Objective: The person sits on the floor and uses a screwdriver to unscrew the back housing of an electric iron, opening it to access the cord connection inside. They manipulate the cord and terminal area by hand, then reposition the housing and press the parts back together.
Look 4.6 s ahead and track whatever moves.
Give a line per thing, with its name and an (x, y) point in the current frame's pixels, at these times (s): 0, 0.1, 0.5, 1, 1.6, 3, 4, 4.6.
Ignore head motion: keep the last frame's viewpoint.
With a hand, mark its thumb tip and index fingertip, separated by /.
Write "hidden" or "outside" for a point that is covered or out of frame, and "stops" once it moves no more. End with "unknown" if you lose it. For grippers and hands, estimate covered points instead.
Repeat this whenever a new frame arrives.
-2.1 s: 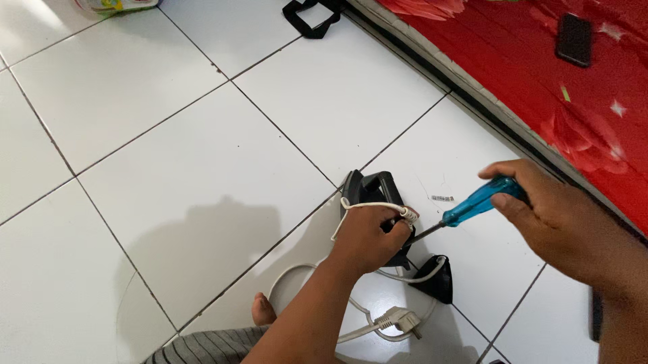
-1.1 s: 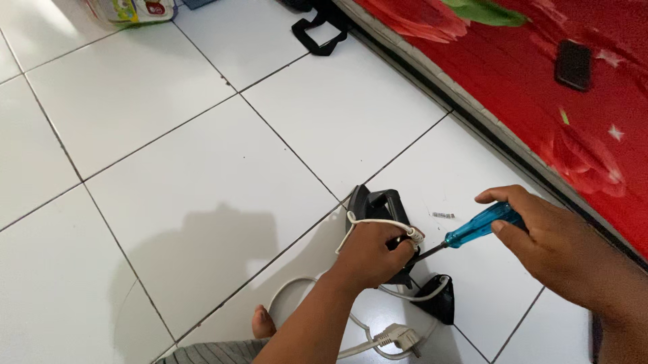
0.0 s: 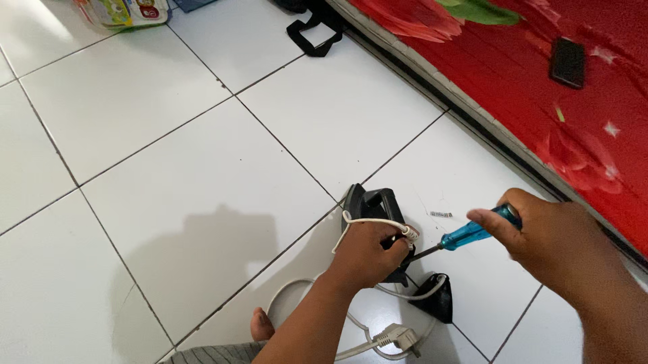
black electric iron: (375, 224) (375, 225) (372, 222) (374, 221) (355, 209) stops
blue-handled screwdriver: (462, 237) (461, 238) (459, 232) (460, 233) (486, 238) (486, 232) (472, 233) (466, 235)
left hand: (405, 245)/(406, 242) (404, 245)/(408, 240) (402, 236)/(407, 229) (397, 236)/(406, 230) (374, 222)/(386, 211) (366, 247)/(369, 239) (376, 229)/(389, 231) (377, 232)/(385, 233)
right hand: (481, 220)/(508, 235) (485, 218)/(520, 238) (481, 217)/(496, 218) (476, 214)/(495, 225) (519, 225)/(522, 235) (537, 218)/(533, 227) (529, 215)/(518, 225) (507, 220)/(507, 229)

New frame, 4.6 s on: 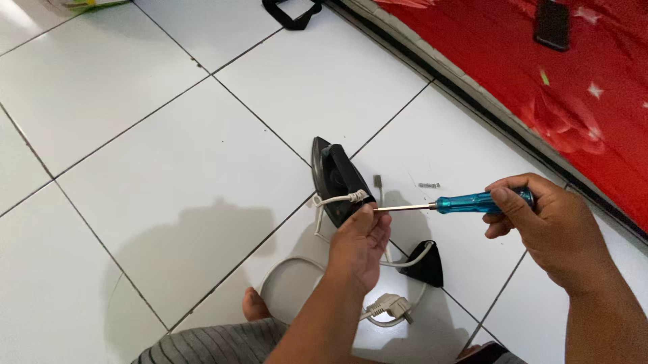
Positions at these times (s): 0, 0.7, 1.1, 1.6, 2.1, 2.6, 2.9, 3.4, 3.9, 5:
blue-handled screwdriver: (454, 204) (438, 224) (433, 222) (423, 218) (403, 197) (384, 188) (387, 181) (384, 180) (388, 188) (387, 194)
left hand: (367, 208)/(375, 208) (368, 224)/(370, 222) (364, 222)/(368, 218) (363, 219)/(366, 218) (359, 227)/(362, 221) (339, 202)/(358, 176) (362, 208)/(367, 189) (362, 200)/(367, 191) (367, 198)/(368, 194) (321, 178)/(333, 182)
right hand: (493, 186)/(494, 195) (465, 218)/(473, 219) (456, 222)/(467, 219) (440, 223)/(455, 210) (413, 203)/(430, 179) (391, 198)/(382, 172) (369, 190)/(405, 174) (383, 188)/(393, 164) (383, 182)/(385, 155) (385, 183)/(397, 173)

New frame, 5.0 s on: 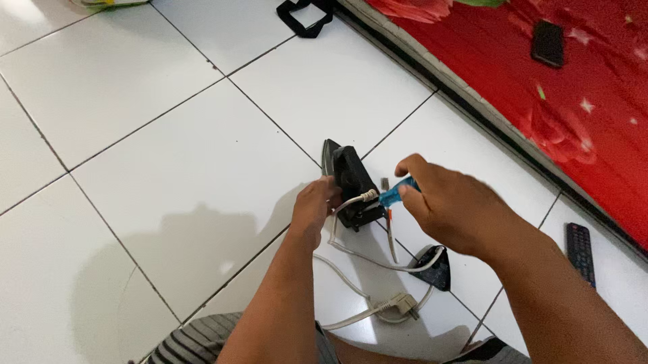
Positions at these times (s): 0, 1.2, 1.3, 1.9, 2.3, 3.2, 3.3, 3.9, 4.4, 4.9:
black electric iron: (350, 185) (354, 203) (355, 204) (354, 213) (355, 217) (355, 216) (355, 216) (354, 216) stops
blue-handled screwdriver: (395, 195) (416, 200) (416, 201) (429, 218) (429, 214) (433, 220) (432, 217) (428, 220) (427, 219) (422, 221)
left hand: (326, 180)/(337, 185) (357, 185)/(362, 185) (363, 187)/(365, 184) (371, 190)/(367, 188) (372, 192)/(371, 191) (373, 193)/(373, 193) (373, 193)/(371, 193) (374, 192)/(372, 192) (371, 194)/(368, 192) (368, 195)/(364, 193)
right hand: (394, 185)/(404, 176) (416, 200)/(423, 180) (419, 201)/(426, 182) (451, 197)/(467, 208) (455, 196)/(464, 201) (461, 200)/(475, 211) (464, 189)/(463, 196) (456, 196)/(450, 193) (454, 212)/(455, 199) (438, 212)/(464, 220)

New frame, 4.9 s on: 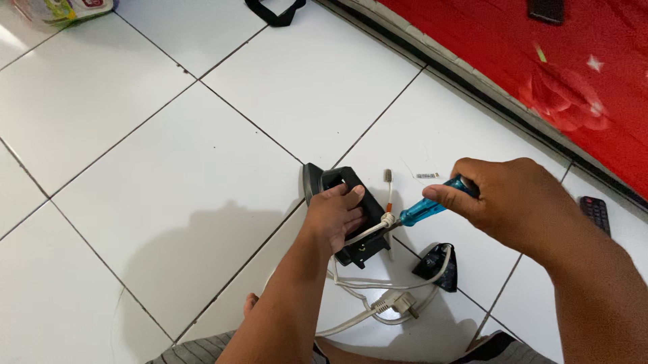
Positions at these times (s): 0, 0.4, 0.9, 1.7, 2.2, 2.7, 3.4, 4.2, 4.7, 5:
black electric iron: (347, 212) (347, 214) (346, 212) (344, 203) (340, 196) stops
blue-handled screwdriver: (419, 211) (418, 207) (429, 219) (414, 209) (493, 168) (494, 206) (538, 241) stops
black triangular back cover of the iron: (437, 267) (437, 267) (437, 267) (437, 267) (437, 267) (437, 267) (437, 267) (448, 263) (432, 285) (388, 252)
white power cord with plug: (364, 298) (364, 298) (364, 298) (364, 298) (364, 298) (364, 298) (364, 298) (412, 269) (420, 301) (411, 250)
left hand: (363, 187)/(360, 185) (361, 187)/(358, 185) (358, 185)/(360, 183) (355, 179)/(359, 176) (334, 176)/(341, 174) (302, 177)/(304, 172) (286, 205)/(284, 191) (410, 273)/(406, 258) (430, 279)/(412, 256) (360, 234)/(359, 227)
right hand: (434, 200)/(464, 205) (422, 197)/(445, 195) (447, 192)/(463, 203) (458, 187)/(476, 190) (496, 204)/(497, 190) (482, 229)/(491, 225) (460, 236)/(431, 210) (441, 226)/(435, 222) (425, 219)/(410, 219) (391, 229)/(401, 213)

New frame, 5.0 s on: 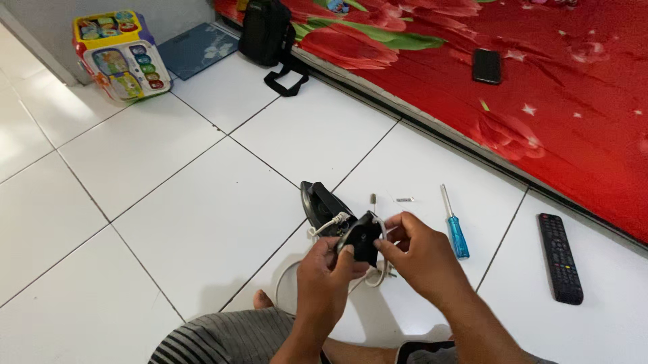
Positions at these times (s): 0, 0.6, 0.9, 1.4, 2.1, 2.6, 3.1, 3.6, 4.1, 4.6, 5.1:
black triangular back cover of the iron: (359, 241) (333, 243) (331, 245) (348, 256) (359, 259) (372, 263) (375, 267) (385, 282) (364, 274) stops
white power cord with plug: (384, 248) (401, 221) (436, 217) (476, 268) (400, 247) (391, 246) (398, 237) (399, 242) (408, 244) (396, 241) (389, 241)
left hand: (350, 246)/(350, 243) (327, 251)/(327, 249) (329, 256)/(328, 255) (352, 260)/(346, 263) (363, 263)/(357, 271) (376, 269)/(368, 280) (377, 270)/(367, 284) (390, 288)/(380, 305) (378, 281)/(364, 284) (374, 286)/(360, 282) (361, 284)/(353, 275)
right hand: (375, 241)/(385, 230) (397, 228)/(391, 222) (442, 231)/(437, 225) (478, 255)/(490, 273) (387, 251)/(397, 252) (394, 245)/(397, 255) (408, 229)/(404, 245) (408, 231)/(408, 244) (407, 259)/(409, 237) (382, 256)/(377, 250) (391, 231)/(386, 236)

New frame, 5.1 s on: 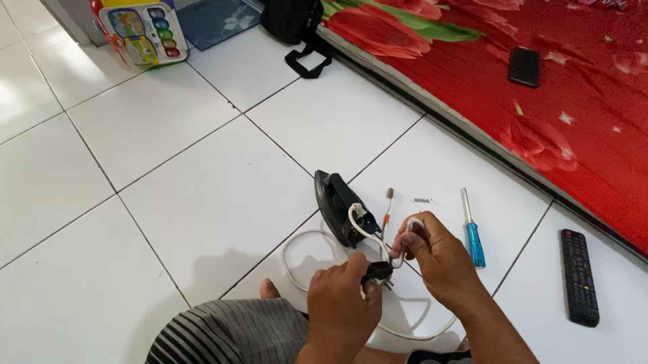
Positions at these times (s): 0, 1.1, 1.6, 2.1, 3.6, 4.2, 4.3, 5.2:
black electric iron: (344, 207) (344, 207) (344, 207) (346, 205) (349, 209) (354, 213) (355, 212) (356, 218)
black triangular back cover of the iron: (377, 272) (349, 229) (359, 230) (364, 231) (376, 233) (386, 230) (388, 230) (393, 234)
white power cord with plug: (405, 243) (404, 249) (406, 268) (393, 274) (385, 276) (400, 287) (414, 290) (389, 285)
left hand: (369, 282)/(362, 272) (354, 227)/(349, 231) (370, 231)/(358, 228) (369, 235)/(352, 227) (363, 220)/(364, 222) (382, 252)/(378, 232) (390, 270)/(376, 230) (371, 224)/(376, 225)
right hand: (405, 231)/(399, 236) (401, 228)/(395, 236) (398, 263)/(395, 257) (383, 233)/(379, 223) (387, 233)/(381, 234) (409, 237)/(402, 212) (393, 247)/(389, 208) (385, 248)/(400, 212)

